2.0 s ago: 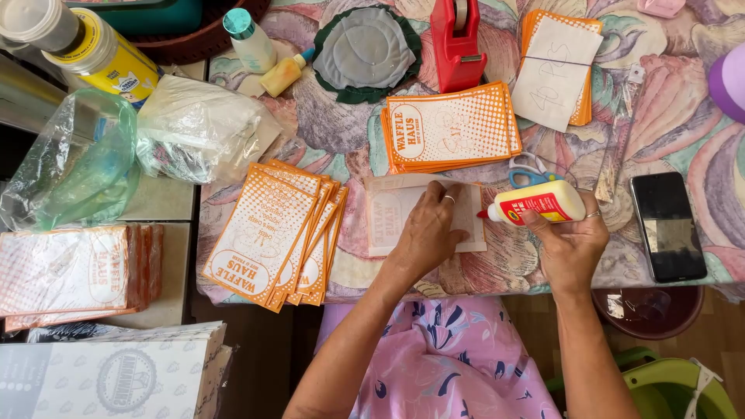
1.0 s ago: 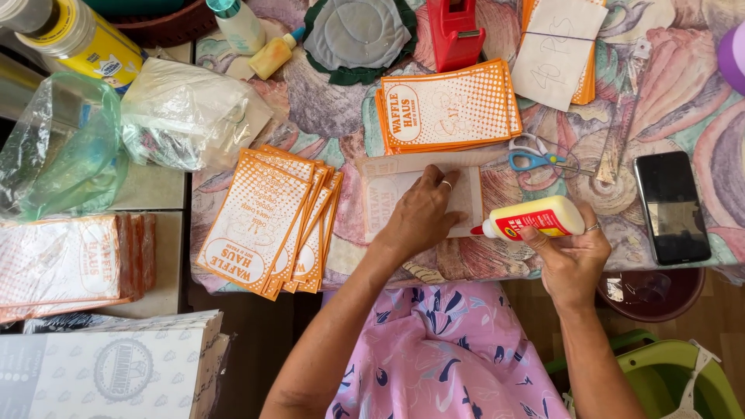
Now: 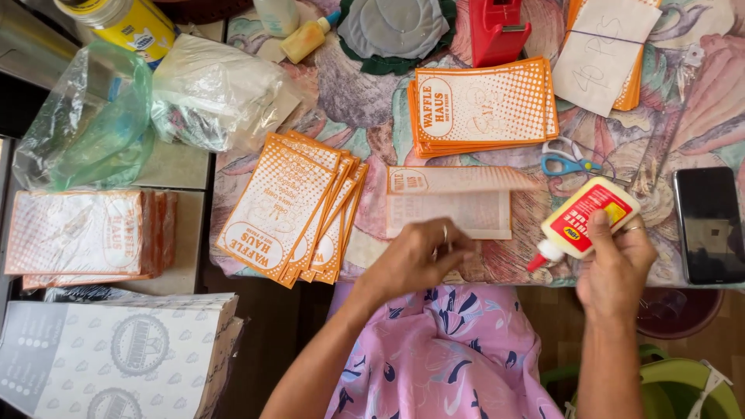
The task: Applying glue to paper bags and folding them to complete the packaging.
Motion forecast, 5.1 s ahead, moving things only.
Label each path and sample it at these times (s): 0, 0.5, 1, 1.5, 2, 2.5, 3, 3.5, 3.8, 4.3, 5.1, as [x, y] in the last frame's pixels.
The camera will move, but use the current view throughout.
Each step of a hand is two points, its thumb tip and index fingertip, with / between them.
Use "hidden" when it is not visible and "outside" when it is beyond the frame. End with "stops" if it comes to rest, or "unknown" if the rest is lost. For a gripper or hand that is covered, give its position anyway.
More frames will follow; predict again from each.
orange and white Waffle Haus paper bag: [449, 204] [449, 203] [448, 201] [450, 203] [449, 203] [449, 202] [447, 203] [449, 201] [450, 203] [401, 221] [289, 181]
orange and white Waffle Haus paper bag: [484, 104] [484, 104] [484, 104] [484, 104] [484, 104] [484, 104] [484, 104] [484, 104] [484, 104] [485, 101] [462, 200]
left hand: [470, 257]/[471, 249] [404, 239]/[408, 236] [406, 235]/[408, 231] [409, 244]/[409, 232] [431, 222]/[422, 223] [478, 201]/[476, 167] [433, 196]/[398, 165] [458, 250]/[395, 180] [486, 288]/[458, 193] [346, 234]/[376, 212] [448, 237]/[446, 237]
right hand: [598, 217]/[606, 205] [504, 241]/[495, 239] [503, 235]/[489, 228] [493, 233]/[499, 194] [496, 237]/[502, 175] [510, 239]/[505, 177] [515, 263]/[515, 170] [495, 251]/[504, 170] [501, 157]/[504, 126] [503, 152]/[508, 127] [530, 244]/[519, 224]

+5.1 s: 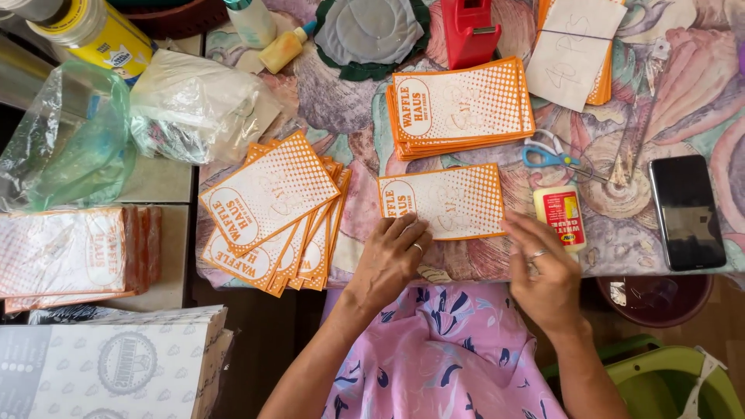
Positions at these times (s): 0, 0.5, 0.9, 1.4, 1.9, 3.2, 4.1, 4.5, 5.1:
white glue bottle with red cap: [561, 219] [561, 219] [561, 219] [558, 221] [563, 188] [580, 230] [448, 249] [553, 219] [558, 221]
left hand: [433, 241]/[430, 241] [434, 235]/[421, 233] [521, 282]/[501, 271] [469, 216]/[460, 208] [476, 215]/[474, 171] [490, 224]/[474, 170] [468, 190]/[461, 203] [477, 258]/[479, 258] [396, 253]/[405, 246]
right hand: [513, 243]/[501, 224] [548, 242]/[517, 228] [474, 238]/[479, 190] [544, 227]/[573, 198] [548, 198]/[581, 182] [569, 236]/[602, 230] [439, 259]/[466, 240] [568, 213]/[582, 196] [504, 243]/[493, 238]

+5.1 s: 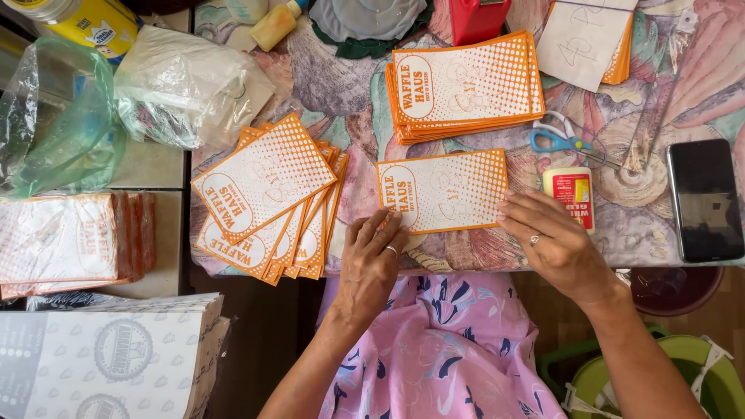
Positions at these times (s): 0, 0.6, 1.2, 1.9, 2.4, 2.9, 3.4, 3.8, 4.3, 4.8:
orange and white Waffle Haus paper bag: [443, 192] [443, 191] [444, 193] [444, 193] [334, 201] [268, 169] stops
orange and white Waffle Haus paper bag: [467, 80] [467, 80] [467, 80] [467, 80] [455, 144] [435, 193] [437, 193] [437, 193] [435, 187] [444, 193]
left hand: [396, 238]/[405, 231] [396, 236]/[404, 227] [493, 196]/[480, 151] [480, 243]/[458, 184] [285, 251]/[321, 207] [436, 237]/[430, 210] [439, 234]/[436, 211] [448, 224]/[449, 208] [440, 214]/[427, 219] [515, 260]/[505, 248]
right hand: [509, 228]/[498, 223] [514, 209]/[493, 202] [516, 216]/[498, 155] [489, 132]/[483, 100] [497, 175]/[477, 173] [486, 222]/[469, 212] [534, 232]/[522, 202] [523, 235]/[510, 200] [527, 212]/[494, 209] [506, 212]/[474, 197]

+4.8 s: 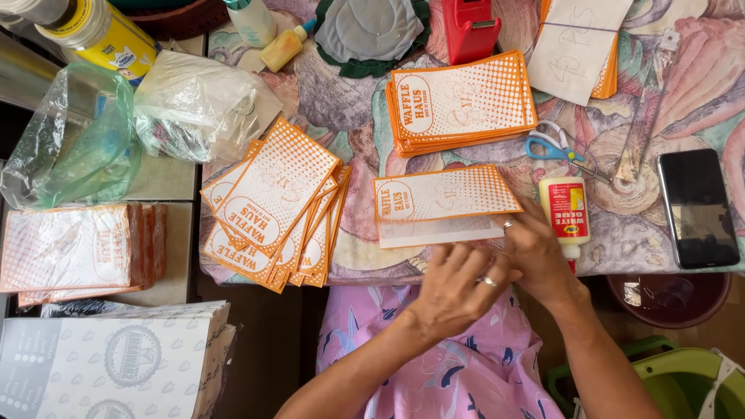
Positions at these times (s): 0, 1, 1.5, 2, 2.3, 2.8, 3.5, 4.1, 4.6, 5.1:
white glue bottle with red cap: [566, 213] [560, 188] [556, 175] [567, 218] [512, 236] [432, 237] [557, 224] stops
left hand: [515, 268]/[505, 256] [476, 214]/[470, 169] [482, 217]/[471, 169] [476, 217]/[472, 170] [471, 196]/[444, 214] [463, 183]/[471, 182] [403, 252]/[415, 240] [409, 245]/[414, 232] [411, 246]/[415, 234] [461, 227]/[467, 202]
right hand: [505, 223]/[474, 208] [548, 199]/[583, 187] [543, 184]/[579, 171] [556, 231]/[590, 214] [508, 245]/[540, 233] [429, 251]/[456, 228] [553, 216]/[556, 206] [506, 230]/[489, 216] [503, 230]/[493, 220] [497, 236]/[484, 173]

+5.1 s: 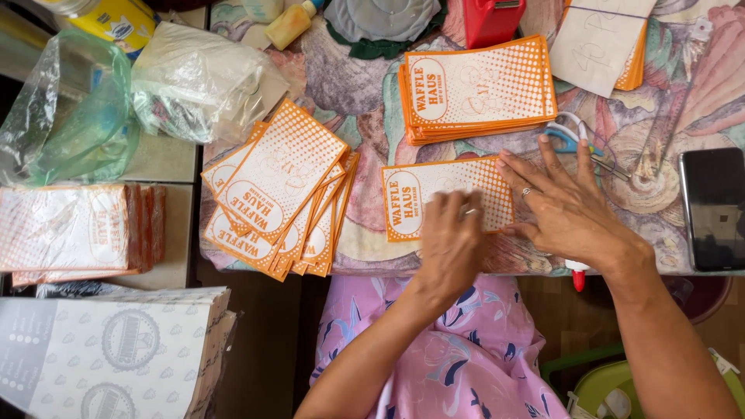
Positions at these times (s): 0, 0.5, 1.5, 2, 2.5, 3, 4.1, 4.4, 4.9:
white glue bottle with red cap: [581, 220] [581, 220] [581, 220] [581, 220] [581, 220] [581, 220] [585, 170] [585, 202] [597, 238]
orange and white Waffle Haus paper bag: [448, 199] [448, 199] [292, 190] stops
orange and white Waffle Haus paper bag: [480, 84] [480, 84] [458, 182] [447, 198] [454, 200] [451, 205] stops
left hand: [471, 219]/[479, 193] [407, 191]/[394, 161] [275, 187]/[243, 157] [439, 227]/[440, 232] [456, 216]/[439, 216] [474, 226]/[488, 203] [492, 228]/[480, 188] [491, 227]/[474, 202] [483, 224]/[484, 170]
right hand: [507, 230]/[498, 164] [505, 232]/[497, 162] [499, 216]/[472, 212] [470, 242]/[466, 221] [530, 230]/[491, 213] [557, 234]/[602, 195] [562, 176]/[602, 168] [567, 211]/[602, 202] [583, 243]/[622, 236]

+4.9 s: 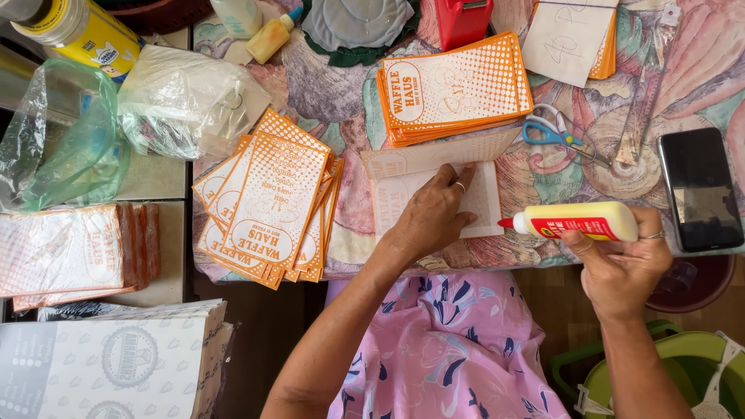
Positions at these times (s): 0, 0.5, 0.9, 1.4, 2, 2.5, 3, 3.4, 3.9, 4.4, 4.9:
white glue bottle with red cap: [575, 222] [534, 233] [441, 243] [575, 206] [581, 200] stops
orange and white Waffle Haus paper bag: [436, 201] [434, 201] [437, 195] [439, 202] [439, 204] [439, 205] [440, 203] [438, 206] [436, 206] [268, 201] [259, 197]
orange and white Waffle Haus paper bag: [456, 81] [456, 81] [456, 81] [456, 81] [456, 81] [456, 81] [456, 81] [456, 81] [456, 81] [459, 86] [450, 116]
left hand: [472, 218]/[469, 165] [464, 195]/[471, 165] [467, 179]/[476, 170] [491, 264]/[504, 257] [395, 246]/[402, 238] [398, 246]/[403, 234] [492, 226]/[496, 195] [420, 196]/[426, 165] [445, 228]/[415, 184] [324, 239]/[351, 209] [325, 203]/[293, 186]
right hand: [570, 230]/[607, 220] [530, 241]/[562, 230] [438, 253]/[463, 232] [581, 194]/[612, 182] [511, 229]/[500, 228] [500, 229]/[486, 221] [500, 232]/[491, 168] [495, 239]/[488, 165] [486, 200]/[493, 145] [497, 133]/[481, 131] [483, 145]/[471, 138]

